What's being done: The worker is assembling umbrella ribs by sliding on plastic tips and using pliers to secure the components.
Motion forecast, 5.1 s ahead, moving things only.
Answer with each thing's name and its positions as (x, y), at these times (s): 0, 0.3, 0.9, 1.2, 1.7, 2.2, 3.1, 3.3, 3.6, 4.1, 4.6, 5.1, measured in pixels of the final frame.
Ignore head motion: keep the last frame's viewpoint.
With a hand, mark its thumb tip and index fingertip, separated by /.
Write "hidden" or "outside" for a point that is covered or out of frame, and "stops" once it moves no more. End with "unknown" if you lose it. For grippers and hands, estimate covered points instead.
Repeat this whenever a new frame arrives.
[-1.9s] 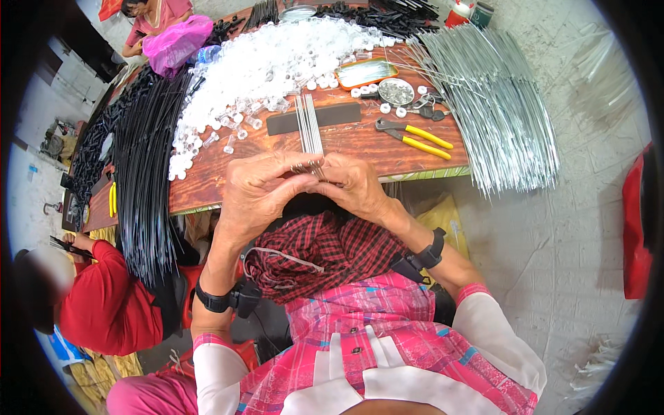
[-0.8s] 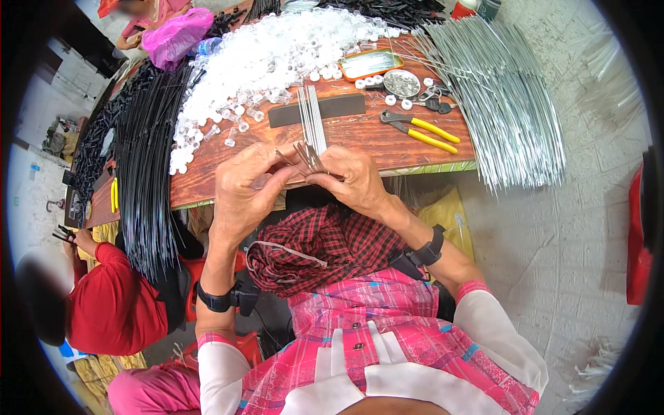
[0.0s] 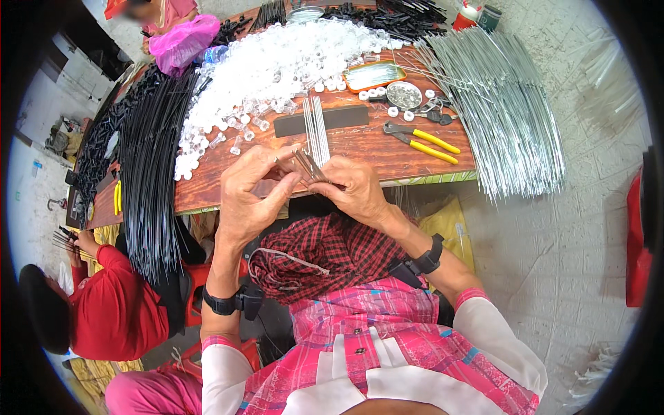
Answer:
left hand: (293, 176)/(296, 147) (291, 172)/(295, 150) (295, 171)/(296, 159) (290, 165)/(288, 160) (291, 164)/(292, 149) (296, 163)/(295, 138) (287, 161)/(286, 131) (284, 160)/(281, 132) (289, 161)/(290, 142) (292, 165)/(296, 147) (294, 164)/(297, 152) (300, 165)/(304, 153)

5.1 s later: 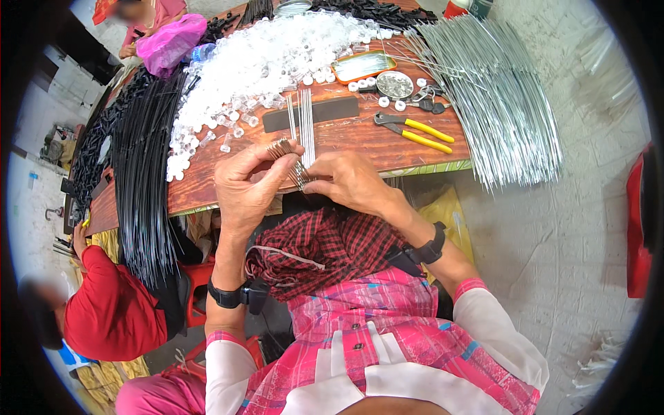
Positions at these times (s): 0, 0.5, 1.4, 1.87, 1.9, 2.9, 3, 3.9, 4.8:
bundle of metal umbrella ribs: (306, 148) (308, 158) (303, 125) (301, 116) (301, 115) (304, 130) stops
thin silver tie wire: hidden hidden hidden hidden hidden (354, 59) (345, 56) (319, 120) (322, 128)
left hand: (288, 160)/(291, 148) (299, 152)/(299, 142) (310, 161)/(308, 151) (315, 159)/(310, 151) (315, 159)/(309, 152) (316, 156)/(321, 148) (318, 154)/(321, 146) (320, 155)/(323, 145) (324, 157)/(328, 147)
right hand: (310, 187)/(309, 174) (294, 153)/(287, 134) (299, 155)/(296, 145) (301, 152)/(297, 139) (302, 151)/(297, 137) (356, 61)/(356, 59) (353, 56)/(353, 54) (331, 125)/(320, 115) (333, 129)/(328, 114)

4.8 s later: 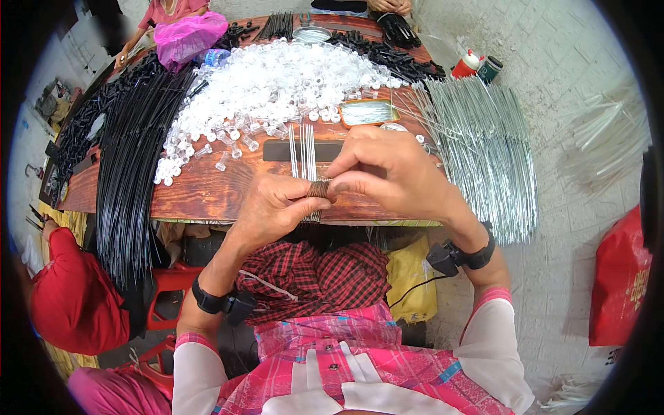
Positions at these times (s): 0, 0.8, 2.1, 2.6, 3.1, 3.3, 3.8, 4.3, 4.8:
bundle of metal umbrella ribs: (309, 173) (308, 172) (306, 170) (308, 173) (306, 171) (306, 169) (301, 201) (305, 207) hidden
thin silver tie wire: (332, 179) (326, 175) (310, 180) (322, 191) (315, 211) (306, 224) (306, 237) (326, 265) hidden
thin silver tie wire: hidden hidden hidden hidden hidden hidden hidden (349, 105) (307, 128)
left hand: (323, 201)/(328, 193) (322, 202)/(326, 192) (324, 203)/(329, 195) (318, 233)/(325, 199) (311, 224)/(326, 195) (310, 216)/(324, 185) (317, 231)/(310, 175) (315, 230)/(309, 175) unknown
right hand: (342, 183)/(340, 167) (342, 181)/(338, 169) (327, 165)/(325, 132) (307, 222)/(309, 206) (302, 226)/(302, 212) (303, 229)/(296, 218) (345, 141)/(341, 135) (356, 107)/(357, 105) (323, 131)/(313, 128)

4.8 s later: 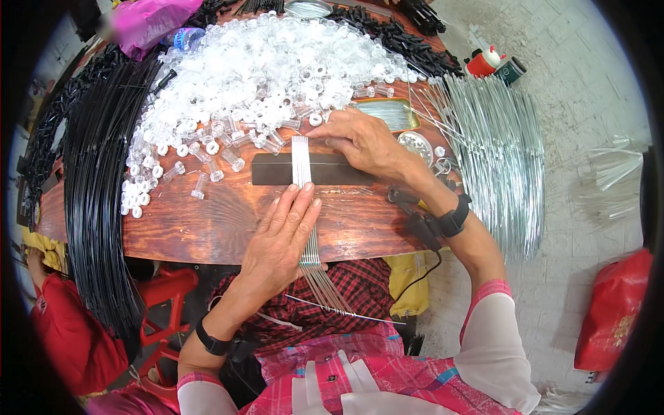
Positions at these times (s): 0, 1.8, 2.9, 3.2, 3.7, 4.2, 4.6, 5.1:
bundle of metal umbrella ribs: hidden (310, 240) (303, 221) (304, 211) (302, 223) (390, 244) (364, 249) (342, 243)
thin silver tie wire: hidden (346, 322) (308, 237) (284, 236) (298, 204) (312, 180) (324, 158) (342, 129)
right hand: (329, 142)/(316, 136) (316, 139)/(309, 134) (308, 274)/(305, 253) (303, 266)/(303, 250) (305, 265)/(307, 251) (376, 282)/(371, 268) (371, 290)/(366, 273) (341, 281)/(335, 271)

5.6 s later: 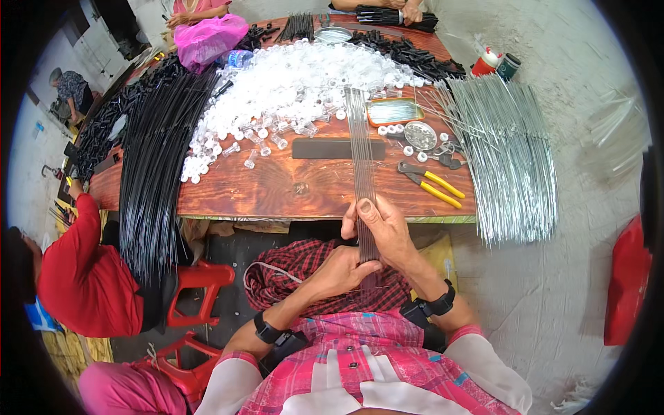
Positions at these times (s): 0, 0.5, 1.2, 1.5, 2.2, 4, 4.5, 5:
bundle of metal umbrella ribs: (364, 192) (363, 215) (370, 215) (356, 219) hidden (325, 208) (376, 221) (376, 220)
thin silver tie wire: (356, 89) (350, 126) (359, 131) (337, 135) hidden (303, 147) (370, 136) (369, 133)
thin silver tie wire: (371, 287) (372, 305) (382, 303) (378, 305) hidden hidden hidden hidden
clear plastic umbrella runner: (251, 159) (251, 159) (248, 153) (248, 150) (293, 143) hidden hidden hidden
left hand: (378, 266)/(377, 265) (375, 284)/(361, 282) (257, 152)/(249, 148) (249, 149)/(252, 143) (277, 140)/(289, 128) (204, 347)/(193, 344) (242, 371)/(221, 390) (286, 410)/outside
right hand: (362, 206)/(349, 216) (364, 218)/(351, 238) (369, 222)/(357, 241) (358, 226)/(348, 246) unknown

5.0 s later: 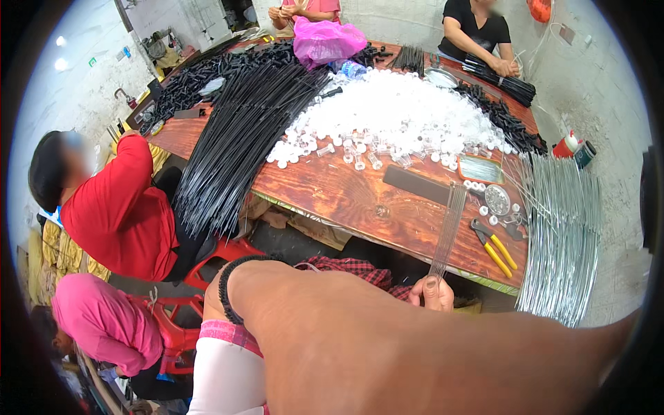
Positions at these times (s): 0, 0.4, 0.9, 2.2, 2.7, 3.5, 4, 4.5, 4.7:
bundle of metal umbrella ribs: (439, 265) (447, 268) (425, 268) (427, 266) (426, 263) (437, 264) (438, 265) (427, 261) (425, 261)
thin silver tie wire: (459, 185) (469, 189) (439, 190) (440, 188) (440, 181) (456, 181) (459, 182) (441, 185) (438, 184)
left hand: (444, 369)/(509, 381) (491, 355)/(609, 339) unknown

